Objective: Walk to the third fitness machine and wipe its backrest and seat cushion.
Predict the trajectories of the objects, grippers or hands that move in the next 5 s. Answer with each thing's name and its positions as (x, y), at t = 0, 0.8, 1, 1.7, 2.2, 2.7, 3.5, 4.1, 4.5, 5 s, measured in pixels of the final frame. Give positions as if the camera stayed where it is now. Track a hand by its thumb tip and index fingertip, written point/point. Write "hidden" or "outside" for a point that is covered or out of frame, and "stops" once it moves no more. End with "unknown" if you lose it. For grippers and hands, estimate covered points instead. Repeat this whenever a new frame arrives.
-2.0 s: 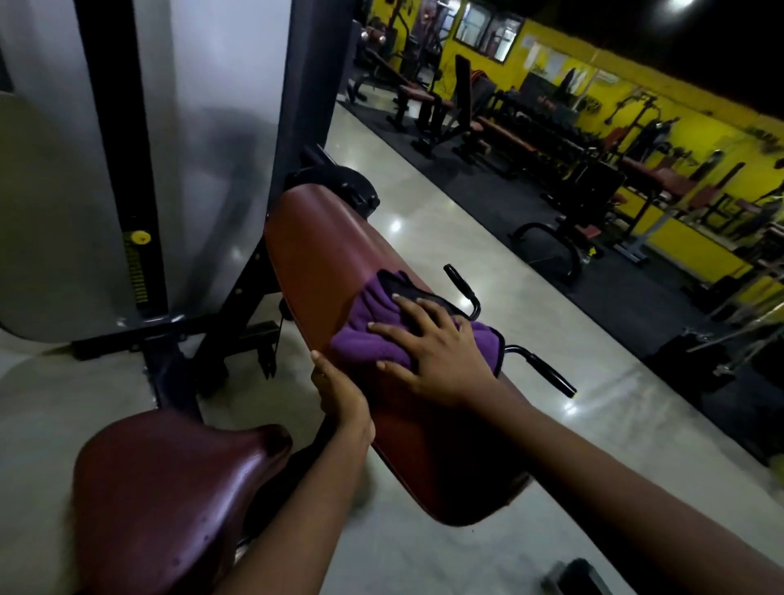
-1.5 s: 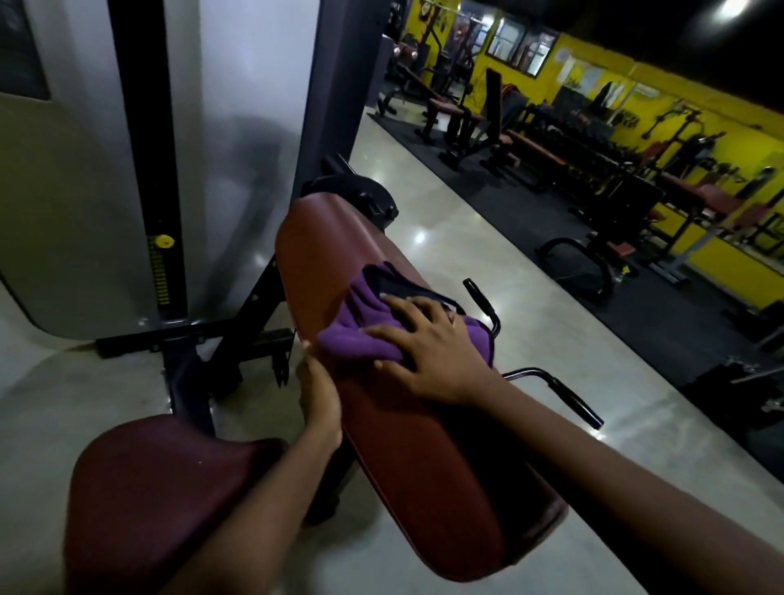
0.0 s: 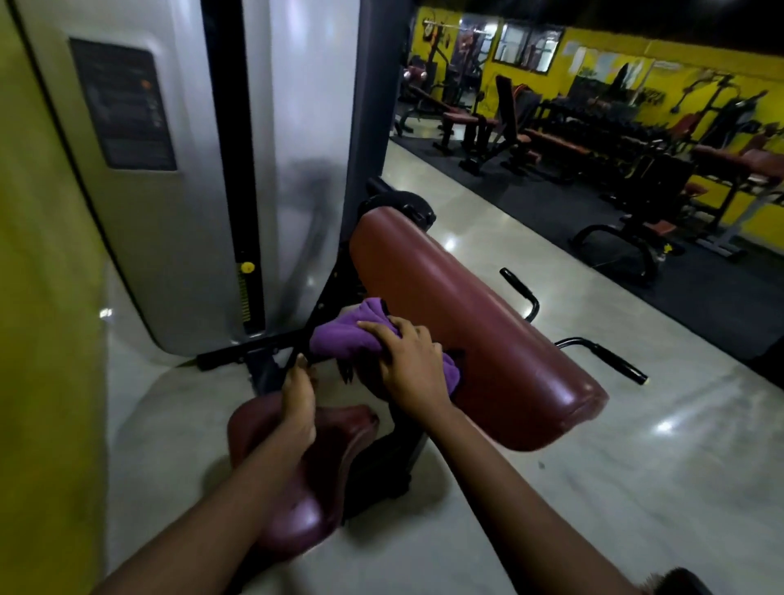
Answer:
purple cleaning cloth: (374, 343) (262, 480) (275, 484) (278, 429) (298, 430) (355, 423) (330, 499) (281, 508) (250, 444) (249, 418)
left hand: (296, 358)/(316, 364) (210, 476)/(219, 487) (212, 487)/(226, 495) (225, 476)/(237, 485) (232, 476)/(238, 484) (236, 472)/(238, 485) (236, 473)/(240, 482) (193, 521)/(213, 506) (201, 500)/(213, 494) (225, 431)/(231, 440)
right hand: (370, 350)/(359, 319) (269, 477)/(273, 450) (243, 503)/(247, 467) (248, 432)/(245, 410) (277, 430)/(273, 408) (352, 410)/(371, 397) (329, 480)/(353, 459) (257, 554)/(242, 519) (220, 474)/(223, 456) (225, 429)/(224, 415)

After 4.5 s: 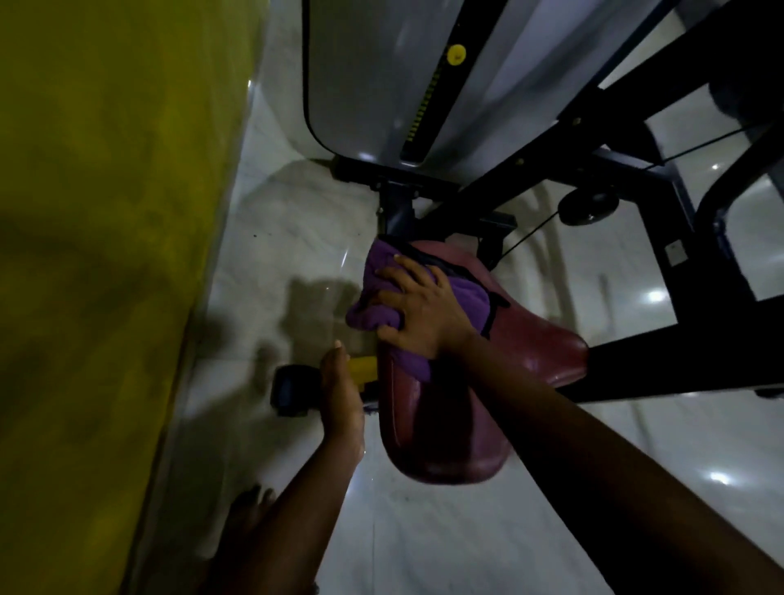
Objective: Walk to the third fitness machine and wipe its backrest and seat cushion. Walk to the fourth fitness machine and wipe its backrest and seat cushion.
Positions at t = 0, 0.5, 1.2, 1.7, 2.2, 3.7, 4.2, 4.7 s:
purple cleaning cloth: (419, 307) (423, 268) (542, 334) (465, 332) outside outside outside outside
left hand: (336, 345)/(346, 340) (394, 271)/(384, 282) (404, 281)/(376, 285) (424, 252)/(415, 251) outside outside outside outside
right hand: (374, 327)/(373, 300) (394, 267)/(387, 245) (513, 306)/(523, 300) (511, 322)/(519, 278) outside outside outside outside

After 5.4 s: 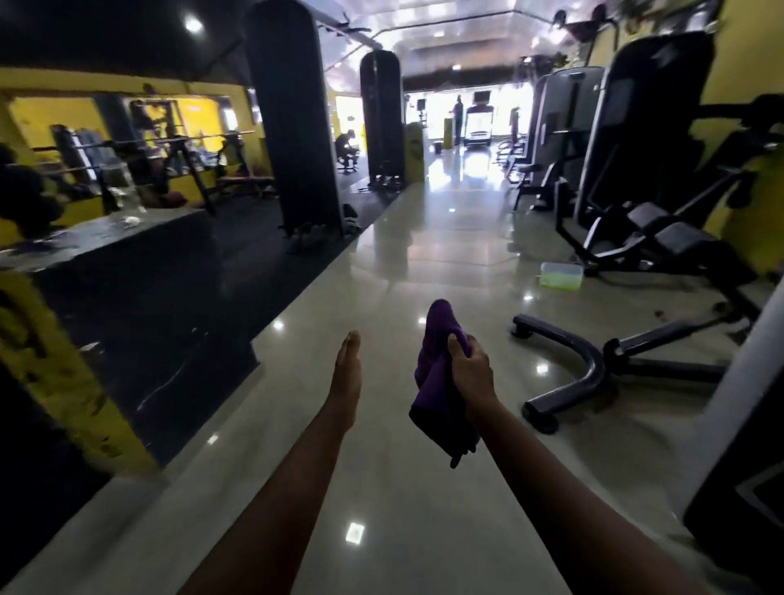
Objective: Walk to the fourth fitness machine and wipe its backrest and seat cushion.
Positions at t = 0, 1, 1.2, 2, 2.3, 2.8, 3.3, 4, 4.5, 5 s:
purple cleaning cloth: (439, 383) (473, 204) (485, 193) (503, 167) (512, 165) (531, 151) (556, 152) (610, 147) (647, 146) (708, 139)
left hand: (356, 332)/(357, 332) (440, 181)/(441, 184) (456, 174)/(458, 175) (486, 155)/(487, 158) (497, 151)/(499, 153) (517, 141)/(519, 143) (549, 138)/(552, 140) (612, 136)/(618, 138) (657, 133)/(664, 135) (720, 130)/(729, 131)
right hand: (451, 336)/(446, 335) (480, 183)/(483, 187) (492, 175)/(494, 178) (508, 155)/(509, 157) (518, 152)/(518, 154) (536, 142)/(537, 144) (562, 143)/(564, 146) (616, 139)/(619, 144) (651, 139)/(655, 142) (708, 136)/(714, 137)

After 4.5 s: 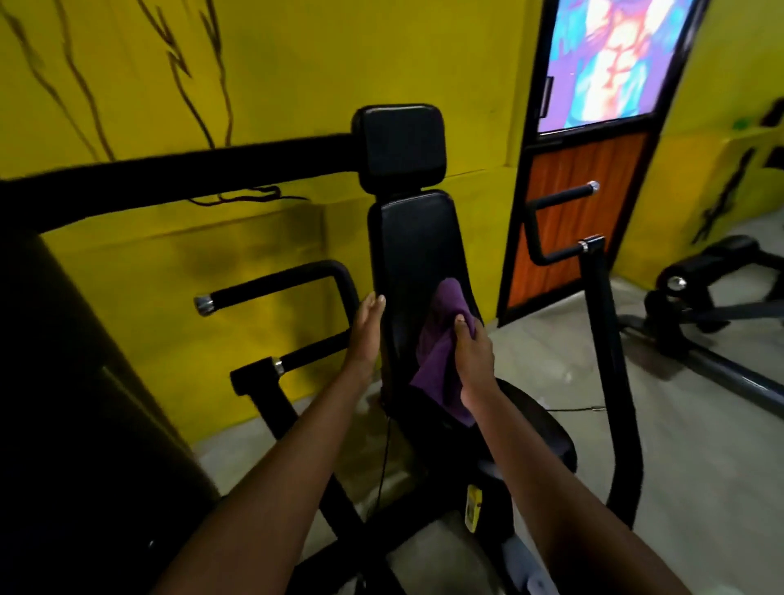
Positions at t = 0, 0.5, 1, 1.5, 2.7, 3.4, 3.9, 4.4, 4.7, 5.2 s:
purple cleaning cloth: (442, 350) (422, 232) (412, 210) (422, 206) (420, 224) (443, 248) (419, 283) (460, 333) (454, 306) (455, 352)
left hand: (382, 295)/(375, 287) (380, 207)/(366, 207) (379, 201)/(374, 208) (384, 201)/(375, 207) (409, 233)/(404, 210) (408, 256)/(419, 237) (406, 254)/(418, 237) (423, 296)/(436, 277) (425, 299)/(439, 279) (430, 305)/(443, 284)
right hand: (460, 313)/(455, 316) (432, 223)/(434, 222) (404, 215)/(406, 194) (410, 204)/(414, 190) (409, 217)/(418, 207) (437, 242)/(449, 233) (410, 271)/(426, 269) (457, 322)/(472, 321) (447, 301)/(463, 289) (450, 344)/(465, 343)

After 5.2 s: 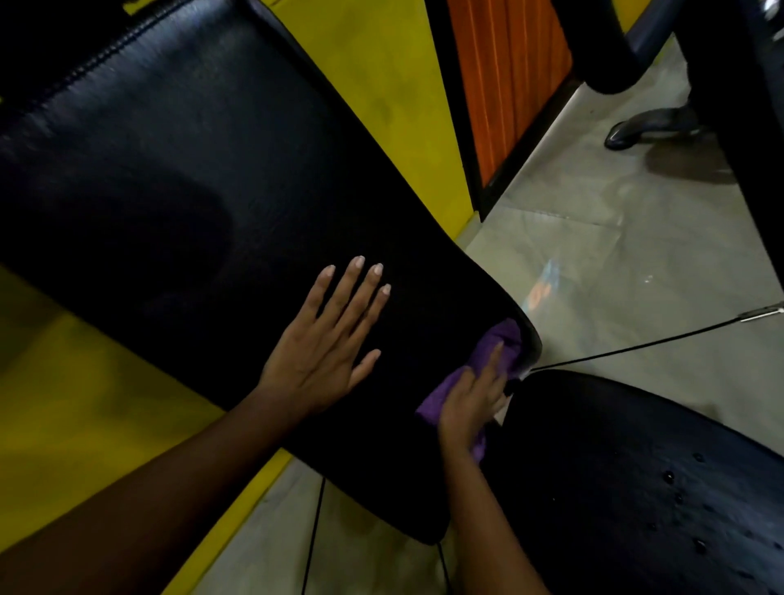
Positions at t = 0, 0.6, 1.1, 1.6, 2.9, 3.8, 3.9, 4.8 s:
purple cleaning cloth: (478, 380) (473, 409) (490, 368) (481, 366) (179, 31) (356, 156) (389, 191) (475, 289)
left hand: (378, 342)/(382, 274) (387, 394)/(397, 331) (387, 391)/(393, 329) (392, 385)/(378, 336) outside/(8, 157) (315, 236)/(299, 157) (319, 238)/(304, 159) (430, 301)/(432, 245)
right hand: (460, 369)/(486, 347) (470, 409)/(495, 389) (485, 365)/(510, 347) (486, 357)/(494, 312) (110, 54)/(129, 14) (346, 100)/(345, 94) (378, 133)/(372, 135) (473, 249)/(463, 249)

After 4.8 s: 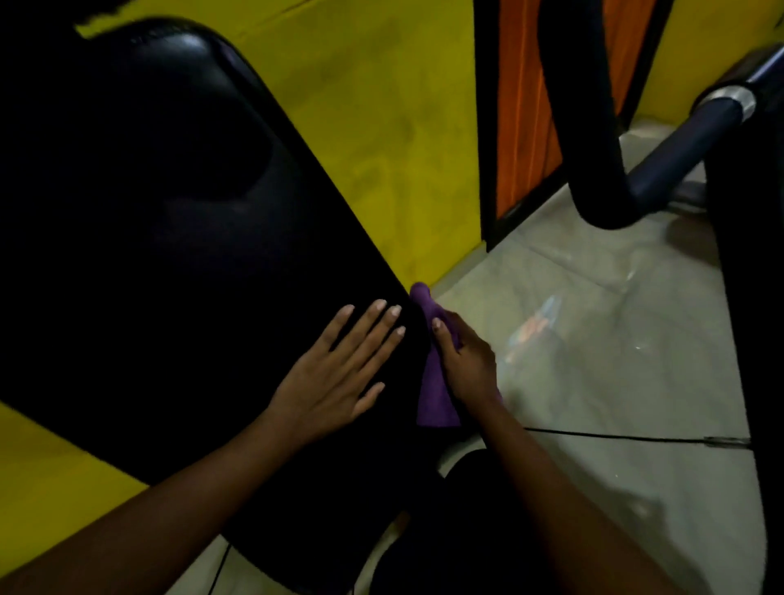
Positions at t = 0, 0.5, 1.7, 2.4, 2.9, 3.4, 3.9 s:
purple cleaning cloth: (435, 362) (447, 365) (471, 413) (129, 472) outside (23, 370) (41, 404)
left hand: (379, 372)/(394, 314) (405, 387)/(419, 332) (451, 402)/(442, 341) outside/(48, 378) outside outside/(3, 322) outside/(13, 346)
right hand: (442, 321)/(435, 314) (443, 319)/(432, 316) (485, 371)/(471, 371) (59, 373)/(69, 334) outside outside outside

